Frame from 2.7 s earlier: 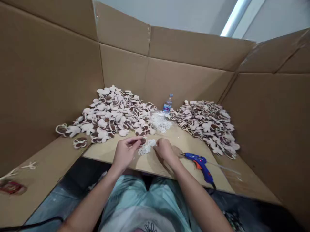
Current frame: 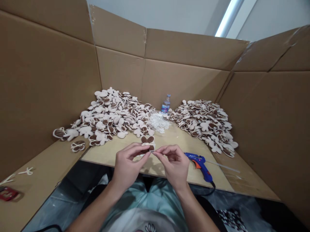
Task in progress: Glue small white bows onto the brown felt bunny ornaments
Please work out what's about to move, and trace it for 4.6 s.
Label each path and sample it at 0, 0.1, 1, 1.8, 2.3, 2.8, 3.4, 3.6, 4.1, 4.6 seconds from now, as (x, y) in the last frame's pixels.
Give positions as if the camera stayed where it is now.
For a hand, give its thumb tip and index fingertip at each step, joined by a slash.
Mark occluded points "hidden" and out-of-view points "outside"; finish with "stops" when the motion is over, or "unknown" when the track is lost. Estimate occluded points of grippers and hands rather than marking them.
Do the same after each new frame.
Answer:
brown felt bunny ornament: (148, 144) (148, 144) (154, 149) (156, 150) (155, 149) (155, 151) (155, 161) (156, 164) hidden hidden
small white bow tag: (152, 151) (152, 152) (157, 157) (158, 158) (158, 155) (158, 157) hidden hidden hidden hidden
left hand: (150, 153)/(151, 149) (150, 153)/(151, 149) (153, 156)/(157, 153) (155, 158)/(159, 155) (154, 155)/(158, 151) (157, 159)/(157, 156) (159, 171)/(153, 166) (160, 178)/(155, 171) (150, 152)/(149, 147) (127, 142)/(128, 138)
right hand: (156, 153)/(163, 155) (156, 153)/(164, 154) (155, 164)/(163, 148) (155, 162)/(164, 150) (156, 160)/(163, 150) (161, 157)/(163, 153) (158, 163)/(157, 163) (160, 165)/(159, 165) (200, 132)/(203, 121) (202, 151)/(199, 155)

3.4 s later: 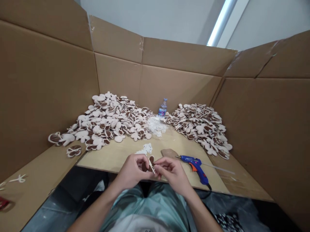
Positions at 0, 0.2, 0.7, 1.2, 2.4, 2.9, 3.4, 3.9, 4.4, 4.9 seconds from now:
blue hot glue gun: (195, 164) (195, 164) (195, 164) (195, 164) (201, 154) (196, 152) (197, 155) (204, 157) (195, 159) (189, 159)
brown felt bunny ornament: hidden hidden hidden hidden (139, 145) (159, 157) (178, 163) (180, 165) (159, 154) (157, 155)
left hand: (155, 175)/(149, 170) (156, 182)/(152, 175) (147, 156)/(145, 151) (125, 146)/(125, 142) (140, 144)/(139, 142) (163, 163)/(153, 158) (182, 168)/(180, 168) (188, 179)/(183, 167) (160, 160)/(160, 153) (157, 160)/(159, 154)
right hand: (154, 167)/(154, 167) (157, 168)/(156, 168) (195, 136)/(197, 124) (198, 153)/(195, 158) (198, 159)/(199, 161) (186, 162)/(189, 161) (183, 166)/(185, 162) (185, 170)/(189, 170) (185, 168)/(187, 168) (182, 169)/(187, 174)

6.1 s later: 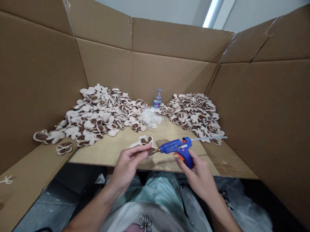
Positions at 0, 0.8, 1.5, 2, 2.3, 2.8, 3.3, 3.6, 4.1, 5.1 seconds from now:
blue hot glue gun: (180, 148) (182, 148) (189, 150) (186, 152) stops
brown felt bunny ornament: (148, 146) (147, 146) (138, 139) (130, 135) (127, 136) (128, 136) (133, 137) (134, 138) (137, 143) (138, 148)
small white bow tag: hidden hidden hidden hidden hidden hidden (145, 139) (149, 144) (145, 152) (146, 155)
left hand: (148, 152)/(150, 146) (147, 152)/(148, 145) (138, 143)/(138, 137) (131, 139)/(131, 133) (128, 139)/(129, 133) (129, 139)/(130, 133) (134, 142)/(135, 136) (136, 146)/(139, 140) (141, 155)/(144, 145) (141, 160)/(143, 157)
right hand: (177, 158)/(178, 158) (179, 157)/(180, 156) (186, 153)/(188, 157) (176, 150)/(177, 158) (150, 146)/(146, 145) (148, 142)/(145, 143) (147, 140)/(144, 138) (150, 144)/(151, 144) (146, 154)/(148, 153) (146, 156)/(151, 158)

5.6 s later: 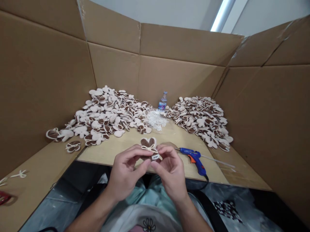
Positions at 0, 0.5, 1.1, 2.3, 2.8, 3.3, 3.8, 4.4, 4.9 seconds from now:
blue hot glue gun: (194, 157) (194, 157) (194, 157) (194, 157) (194, 157) (194, 154) (195, 153) (205, 143) (202, 146)
brown felt bunny ornament: (150, 148) (152, 148) (150, 152) (160, 172) hidden hidden hidden hidden hidden
brown felt bunny ornament: (119, 133) (119, 133) (119, 133) (119, 133) (119, 133) (120, 131) (120, 134) (158, 149) (183, 156)
small white bow tag: (155, 157) (159, 157) (157, 160) (163, 178) hidden hidden hidden hidden hidden
left hand: (150, 159)/(155, 155) (152, 162)/(157, 156) (155, 166)/(151, 163) (154, 161)/(153, 163) (122, 138)/(121, 133) (122, 133)/(122, 131) (120, 133)/(120, 134) (160, 155)/(157, 153) (185, 161)/(182, 160)
right hand: (153, 163)/(160, 154) (159, 159)/(163, 155) (161, 161)/(162, 158) (163, 169)/(162, 171) (201, 145)/(206, 129) (197, 167)/(200, 169) (199, 165)/(200, 168) (196, 153)/(197, 156) (187, 156)/(188, 158)

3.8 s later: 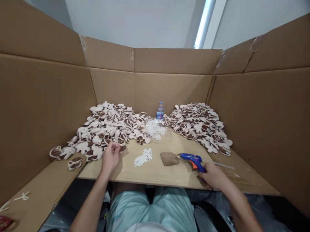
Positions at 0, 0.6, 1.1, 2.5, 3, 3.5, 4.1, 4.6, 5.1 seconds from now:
blue hot glue gun: (195, 160) (200, 150) (197, 153) (184, 160) stops
brown felt bunny ornament: (120, 148) (152, 159) (179, 164) (145, 161) (144, 162) (144, 163) (147, 164) stops
left hand: (121, 146)/(120, 147) (158, 165)/(156, 163) (182, 169)/(179, 169) (154, 166)/(151, 156) (154, 168)/(152, 158) stops
right hand: (201, 174)/(202, 177) (194, 161)/(196, 163) (184, 164)/(186, 166) (180, 171)/(183, 171) (176, 172)/(181, 174) (178, 172)/(181, 173) (179, 171)/(181, 173) (180, 171)/(182, 173) (180, 171)/(184, 175)

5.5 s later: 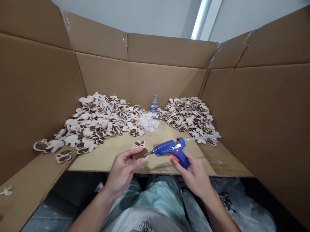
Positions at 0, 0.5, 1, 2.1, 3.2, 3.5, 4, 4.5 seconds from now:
blue hot glue gun: (175, 149) (177, 147) hidden (184, 156) stops
brown felt bunny ornament: (140, 150) (139, 150) (135, 145) (124, 139) (133, 146) (141, 151) (147, 155) (149, 159)
small white bow tag: hidden hidden hidden hidden (151, 152) (158, 158) (160, 163) (156, 169)
left hand: (145, 159)/(142, 149) (144, 159)/(141, 149) (139, 152)/(136, 143) (129, 145)/(125, 137) (138, 154)/(137, 145) (145, 161)/(144, 152) (151, 166)/(152, 157) (153, 170)/(154, 162)

